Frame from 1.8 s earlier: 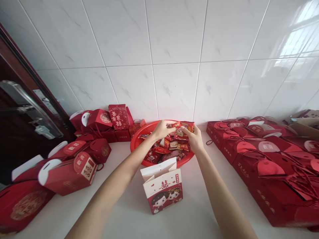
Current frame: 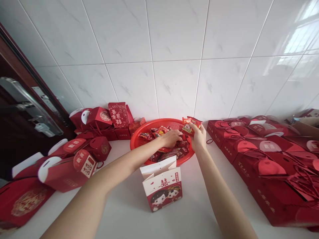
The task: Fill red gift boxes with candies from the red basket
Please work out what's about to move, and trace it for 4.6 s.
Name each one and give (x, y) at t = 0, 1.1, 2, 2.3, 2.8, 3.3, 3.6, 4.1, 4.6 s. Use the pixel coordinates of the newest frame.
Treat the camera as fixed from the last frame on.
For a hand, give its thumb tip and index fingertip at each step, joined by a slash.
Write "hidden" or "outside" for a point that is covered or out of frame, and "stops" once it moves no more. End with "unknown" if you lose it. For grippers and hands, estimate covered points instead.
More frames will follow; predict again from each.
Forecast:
bunch of red and yellow wrapped candies: (191, 125) (191, 126) (179, 130) (178, 132) (181, 134) (177, 144) (168, 152) (172, 156) (163, 169)
left hand: (175, 141)/(180, 144) (177, 123)/(176, 123) (175, 133)/(173, 132) (173, 132)/(171, 129) (164, 172)/(166, 165) (154, 169)/(161, 171) (157, 186)/(163, 163) (157, 193)/(164, 164) (157, 197)/(163, 172)
right hand: (189, 122)/(192, 123) (188, 122)/(191, 123) (174, 130)/(176, 128) (173, 132)/(174, 128) (175, 136)/(177, 131) (163, 151)/(175, 138) (155, 165)/(167, 150) (172, 154)/(174, 148) (169, 166)/(163, 174)

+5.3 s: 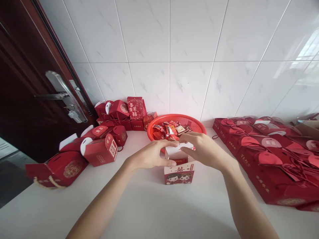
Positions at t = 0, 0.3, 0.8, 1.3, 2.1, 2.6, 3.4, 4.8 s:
red and white gift box with cartoon couple: (179, 166) (180, 166) (184, 168) (190, 177) (182, 166) (180, 165) (182, 168) (182, 167)
left hand: (176, 166)/(180, 146) (175, 161)/(182, 149) (184, 179)/(196, 160) (184, 190)/(199, 163) (175, 156)/(182, 150) (174, 154)/(176, 138) (176, 152)/(179, 148) (173, 155)/(177, 146)
right hand: (186, 146)/(181, 147) (196, 133)/(195, 135) (194, 159)/(196, 156) (201, 160)/(202, 170) (189, 149)/(186, 145) (190, 153)/(199, 160) (194, 153)/(189, 150) (193, 153)/(188, 152)

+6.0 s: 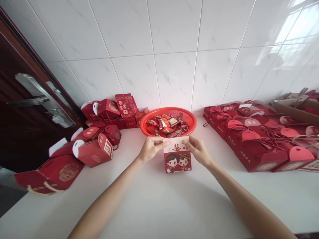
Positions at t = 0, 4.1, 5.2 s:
red and white gift box with cartoon couple: (177, 155) hidden (289, 175)
red gift box with rope handles: (53, 174) (155, 164) (168, 168)
left hand: (171, 145)/(171, 142) (146, 147)/(155, 136) (161, 176)/(161, 159)
right hand: (183, 140)/(184, 146) (208, 168)/(205, 162) (179, 168)/(183, 178)

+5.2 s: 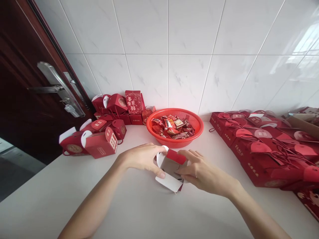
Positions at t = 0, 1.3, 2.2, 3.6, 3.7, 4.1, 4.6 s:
red gift box with rope handles: (171, 170) (176, 168) stops
left hand: (165, 178)/(165, 160) (168, 178)/(172, 154) (168, 173)/(174, 145) (178, 139)/(179, 136) unknown
right hand: (183, 172)/(187, 183) (187, 160)/(187, 151) (193, 159)/(191, 147) (186, 121)/(184, 122) (186, 121)/(185, 122) (181, 124)/(182, 122) (184, 120)/(188, 121)

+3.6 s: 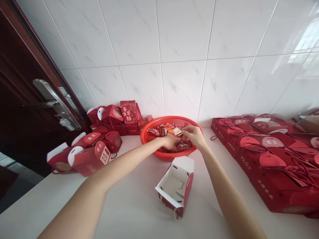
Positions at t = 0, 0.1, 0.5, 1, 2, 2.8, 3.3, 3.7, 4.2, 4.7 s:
bunch of dark red wrapped candies: hidden (180, 133) (178, 131) (181, 131) (196, 125) (196, 125) (196, 125) (196, 125) (194, 125) (197, 124)
right hand: (182, 132)/(181, 132) (183, 131)/(182, 132) (178, 134)/(179, 132) (181, 131)/(185, 131) (194, 123)/(197, 125) (194, 122)/(193, 123) (194, 122)/(194, 123) (193, 121)/(192, 123) (188, 122)/(191, 123) (192, 122)/(195, 123)

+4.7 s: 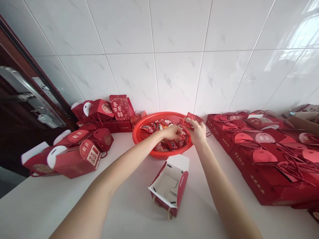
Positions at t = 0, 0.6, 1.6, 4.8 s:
left hand: (180, 139)/(177, 138) (180, 122)/(180, 121) (151, 147)/(154, 144) unknown

